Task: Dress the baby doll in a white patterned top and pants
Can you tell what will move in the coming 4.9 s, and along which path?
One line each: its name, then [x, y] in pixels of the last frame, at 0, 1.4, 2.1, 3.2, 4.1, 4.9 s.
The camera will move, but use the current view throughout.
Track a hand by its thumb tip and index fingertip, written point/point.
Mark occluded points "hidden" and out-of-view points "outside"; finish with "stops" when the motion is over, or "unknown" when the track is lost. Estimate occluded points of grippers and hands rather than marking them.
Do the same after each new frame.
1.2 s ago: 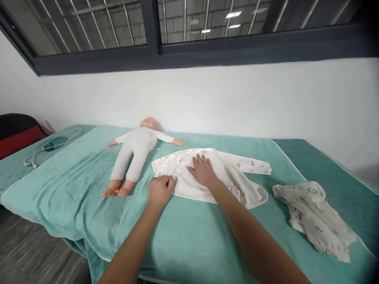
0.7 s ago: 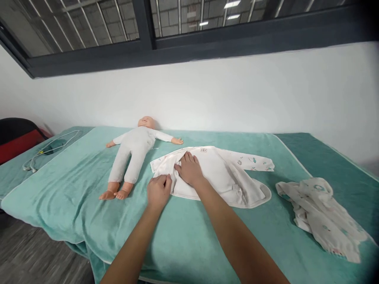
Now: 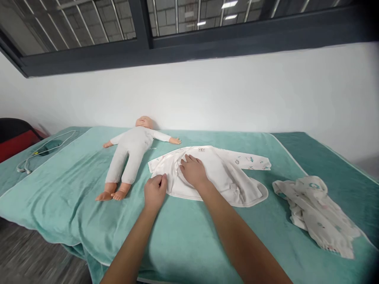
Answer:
left hand: [164, 176]/[161, 187] [166, 176]/[164, 187] [165, 176]/[163, 188] [162, 176]/[160, 188] [162, 176]/[162, 188] [132, 152]/[133, 149]
right hand: [182, 164]/[181, 161] [203, 161]/[208, 154] [191, 171]/[191, 162] unknown

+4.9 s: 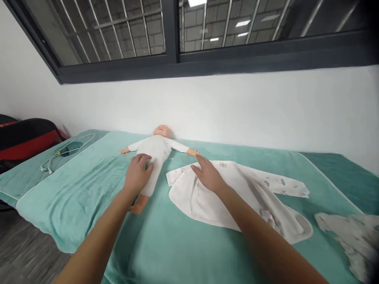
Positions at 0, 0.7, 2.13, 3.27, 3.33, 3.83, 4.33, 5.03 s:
baby doll with white cloth body: [152, 154] [162, 156] [246, 181] [253, 190] stops
white patterned baby top: [225, 194] [225, 194] [221, 196] [221, 199] stops
left hand: [153, 164]/[152, 160] [154, 154]/[158, 155] [219, 185]/[217, 180] [187, 171]/[188, 173] [188, 171]/[189, 174] [190, 173]/[193, 176] [195, 176]/[197, 179] [205, 179]/[207, 180]
right hand: [193, 165]/[195, 155] [163, 132]/[170, 129] [201, 167]/[204, 164] [206, 171]/[212, 170] stops

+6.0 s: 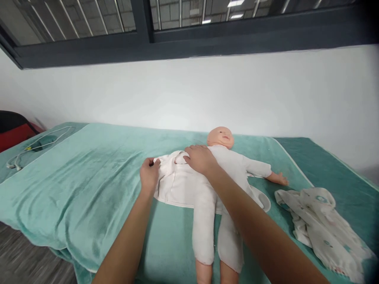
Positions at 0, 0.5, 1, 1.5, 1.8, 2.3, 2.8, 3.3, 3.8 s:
baby doll with white cloth body: [223, 171] [222, 169] [218, 173] [216, 174] [216, 174] [209, 173] [198, 174] [200, 177] [200, 178]
white patterned baby top: [196, 183] [195, 183] [192, 181] [191, 180] [191, 180] [186, 178] [177, 171] [184, 173] [189, 170]
left hand: [158, 160]/[158, 161] [170, 164]/[167, 158] [173, 165]/[172, 166] [172, 164]/[170, 162] [173, 165]/[172, 165] [175, 155]/[176, 156] [187, 138]/[188, 145] [196, 152]/[200, 149] [196, 196]/[196, 201]
right hand: [186, 155]/[188, 156] [186, 155]/[187, 156] [246, 157]/[243, 157] [238, 160]/[241, 154] [235, 159]/[236, 154] [224, 162]/[233, 150] [215, 165]/[221, 151] stops

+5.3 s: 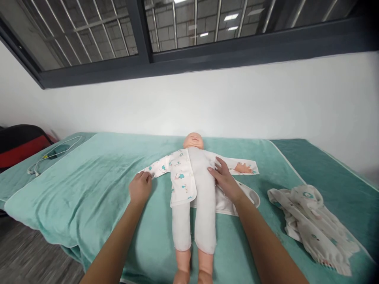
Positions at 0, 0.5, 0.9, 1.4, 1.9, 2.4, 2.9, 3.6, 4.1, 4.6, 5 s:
white patterned baby top: [186, 175] [188, 177] [191, 178] [218, 188] [215, 187] [214, 185] [214, 183] [195, 169] [191, 169] [189, 171] [187, 171]
left hand: [147, 175]/[151, 176] [170, 167]/[173, 162] [192, 152]/[195, 150] [219, 159]/[223, 148] [219, 158]/[222, 153] [214, 157]/[218, 154] [210, 162]/[212, 156] [192, 147]/[197, 148] [187, 150]/[191, 149] [165, 170]/[166, 168] [167, 173]/[170, 172]
right hand: [209, 166]/[216, 157] [245, 160]/[249, 156] [240, 163]/[246, 159] [256, 155]/[256, 154] [233, 162]/[233, 167] [239, 162]/[242, 167] [246, 156]/[252, 165] [199, 181]/[200, 175] [201, 189]/[193, 188] [207, 200]/[201, 196] [219, 187]/[218, 186]

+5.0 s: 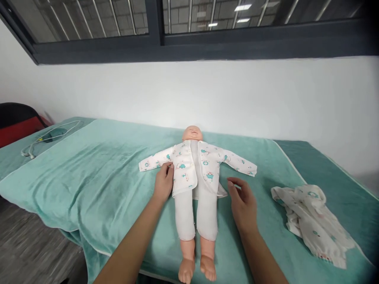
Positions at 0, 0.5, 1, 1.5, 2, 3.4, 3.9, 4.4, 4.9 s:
baby doll with white cloth body: [194, 170] [194, 170] [194, 170] [194, 170] [194, 170] [201, 156] stops
white patterned baby top: [195, 165] [195, 166] [194, 166] [193, 167] [195, 167] [202, 152] stops
left hand: [173, 165]/[175, 165] [174, 167]/[175, 164] [174, 167]/[175, 163] [171, 164]/[173, 163] [171, 164]/[174, 164] [187, 152]/[184, 145] [183, 151]/[184, 150] [179, 155]/[177, 154] [190, 172]/[193, 161]
right hand: [228, 183]/[225, 181] [218, 185]/[216, 193] [212, 167]/[211, 163] [190, 145]/[189, 140] [199, 145]/[196, 143] [220, 159]/[220, 150] [220, 162]/[222, 158] [231, 176]/[233, 170] [222, 177]/[215, 166]

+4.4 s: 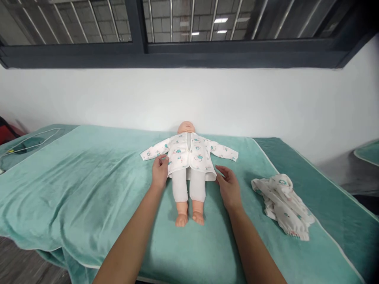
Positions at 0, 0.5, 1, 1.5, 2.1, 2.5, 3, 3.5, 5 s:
white patterned baby top: [189, 153] [189, 152] [190, 150] [189, 151] [189, 152] [189, 152] [189, 153] [189, 152] [151, 184]
white patterned baby pants: [283, 203] [283, 203] [283, 203] [283, 203] [283, 203] [283, 203] [283, 203] [283, 203] [191, 188]
left hand: [167, 156]/[166, 155] [179, 172]/[181, 161] [167, 161]/[169, 160] [166, 170]/[171, 165] [172, 166]/[177, 160] [167, 159]/[168, 159] [165, 162]/[165, 160] [162, 160]/[163, 160] [163, 152]/[165, 153]
right hand: [216, 172]/[218, 167] [208, 174]/[202, 164] [211, 170]/[206, 165] [218, 178]/[209, 169] [214, 175]/[208, 169] [215, 175]/[211, 174] [215, 178]/[210, 173] [217, 179]/[211, 172] [199, 162]/[200, 159]

